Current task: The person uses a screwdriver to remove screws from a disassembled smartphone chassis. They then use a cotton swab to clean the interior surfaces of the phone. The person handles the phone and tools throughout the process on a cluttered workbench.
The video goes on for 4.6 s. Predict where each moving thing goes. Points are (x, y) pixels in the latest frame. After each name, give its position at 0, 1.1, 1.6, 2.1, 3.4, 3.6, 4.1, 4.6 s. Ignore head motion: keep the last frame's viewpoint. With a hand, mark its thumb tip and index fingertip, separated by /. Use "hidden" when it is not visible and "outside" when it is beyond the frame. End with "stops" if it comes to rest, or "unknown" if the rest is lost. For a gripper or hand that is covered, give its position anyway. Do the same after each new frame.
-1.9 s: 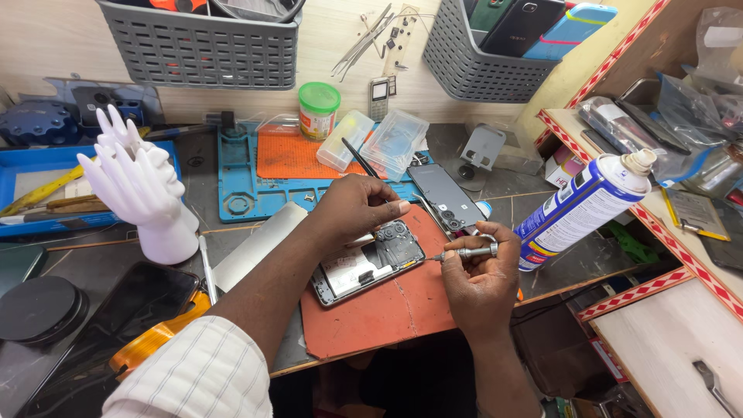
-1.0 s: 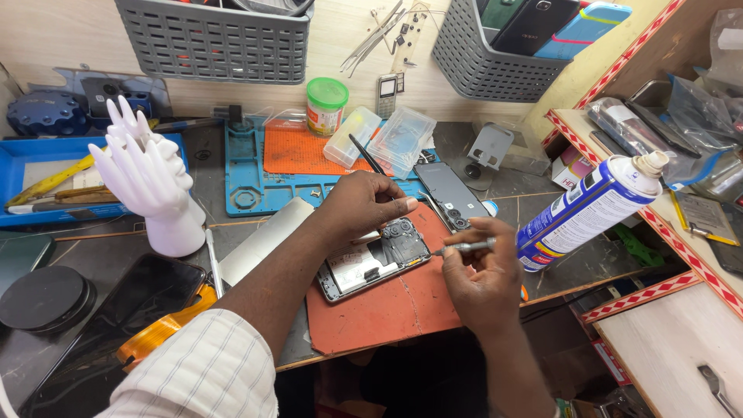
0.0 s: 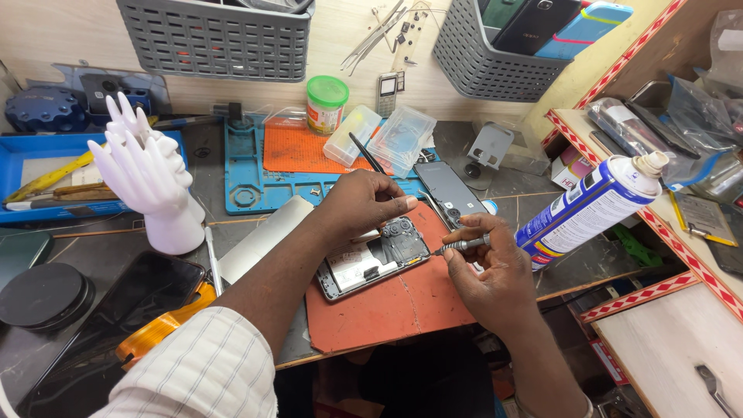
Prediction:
silver precision screwdriver: (462, 245) (449, 234) (451, 226) (451, 235) (466, 247) (465, 247) (486, 250) (477, 254)
left hand: (416, 204)/(403, 207) (412, 212)/(401, 208) (411, 214)/(401, 206) (412, 213)/(401, 207) (413, 249)/(412, 241) (414, 252)/(410, 243) (408, 252)/(412, 237) (412, 250)/(413, 237)
right hand: (450, 255)/(465, 221) (433, 246)/(450, 224) (430, 241)/(454, 216) (438, 248)/(453, 212) (456, 248)/(481, 228) (452, 248)/(478, 228) (472, 252)/(506, 227) (462, 256)/(496, 230)

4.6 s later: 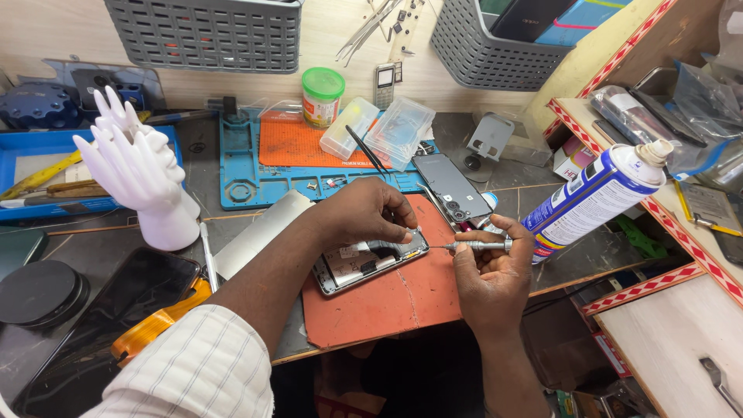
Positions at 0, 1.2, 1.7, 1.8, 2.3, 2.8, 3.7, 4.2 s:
silver precision screwdriver: (476, 245) (455, 212) (448, 223) (441, 230) (445, 225) (372, 166) (436, 194) (436, 194)
left hand: (409, 242)/(411, 229) (387, 160)/(373, 173) (383, 157)/(368, 171) (384, 156)/(370, 169) (382, 154)/(369, 168) (266, 82)/(293, 111) (393, 205)/(391, 182) (389, 195)/(392, 191)
right hand: (461, 247)/(495, 220) (436, 230)/(455, 195) (430, 243)/(447, 194) (438, 240)/(431, 206) (436, 233)/(442, 198) (360, 169)/(365, 161) (437, 196)/(445, 186) (437, 196)/(446, 187)

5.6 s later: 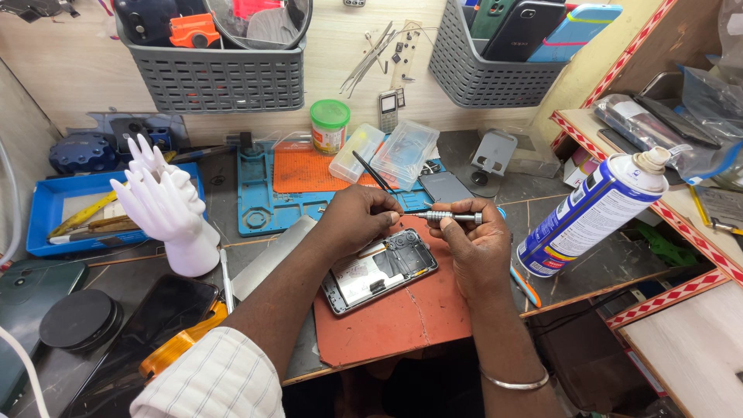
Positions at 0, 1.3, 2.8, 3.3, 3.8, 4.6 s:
silver precision screwdriver: (446, 216) (451, 251) (435, 246) (436, 232) (438, 208) (439, 208)
right hand: (446, 219)/(455, 208) (442, 258)/(451, 226) (415, 266)/(421, 228) (426, 247)/(437, 204) (424, 214)/(451, 182) (424, 216)/(451, 185)

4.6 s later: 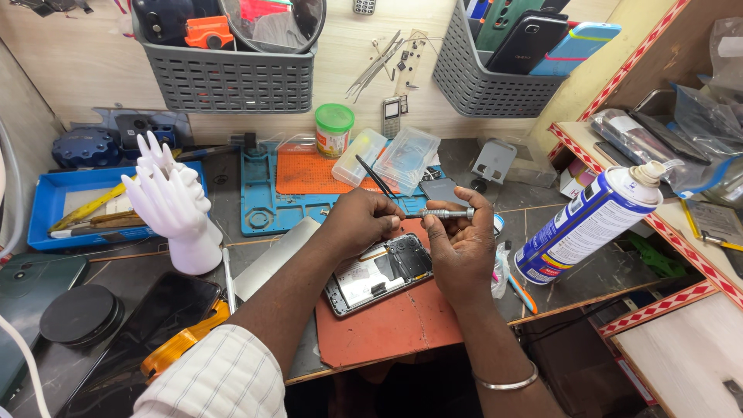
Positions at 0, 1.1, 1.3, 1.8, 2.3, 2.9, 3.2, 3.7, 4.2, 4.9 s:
silver precision screwdriver: (442, 214) (446, 214) (445, 214) (446, 214) (445, 214) (442, 214) (444, 215) (466, 239) (456, 242) (454, 242)
right hand: (427, 221)/(455, 191) (435, 221)/(462, 192) (433, 221)/(460, 192) (433, 220)/(460, 192) (433, 220)/(460, 192) (429, 222)/(456, 192) (432, 222)/(459, 193) (454, 245)/(486, 209) (444, 248)/(471, 214) (443, 250)/(468, 214)

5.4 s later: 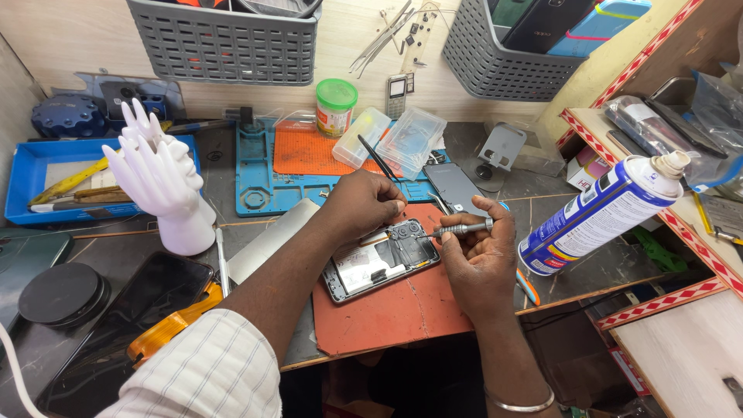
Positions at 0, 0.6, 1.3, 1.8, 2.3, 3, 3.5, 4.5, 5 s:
silver precision screwdriver: (457, 230) (431, 217) (434, 213) (433, 218) (437, 216) (455, 202) (453, 203) (393, 264) (373, 264)
right hand: (447, 236)/(473, 201) (418, 230)/(427, 186) (426, 227)/(432, 192) (414, 232)/(430, 190) (426, 231)/(428, 193) (448, 199)/(468, 184) (444, 202)/(464, 185) (381, 277)/(400, 223) (363, 276)/(372, 225)

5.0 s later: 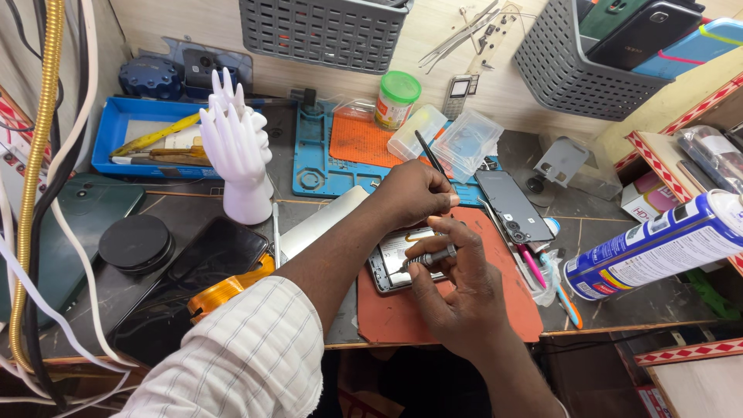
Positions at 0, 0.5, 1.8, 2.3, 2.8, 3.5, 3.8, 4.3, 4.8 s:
silver precision screwdriver: (427, 259) (401, 259) (401, 259) (537, 163) (508, 180) stops
left hand: (457, 202)/(451, 202) (455, 201)/(451, 202) (447, 194)/(457, 190) (448, 190)/(450, 185) (446, 185)/(448, 182) (443, 178)/(445, 177) (445, 174)/(449, 176) (445, 170)/(449, 176) (442, 167)/(446, 174)
right hand: (415, 269)/(432, 221) (394, 280)/(388, 232) (379, 272)/(392, 222) (536, 159)/(554, 148) (511, 176)/(525, 167) (510, 178)/(523, 168) (508, 180)/(520, 169) (499, 182)/(511, 169) (505, 180)/(518, 169)

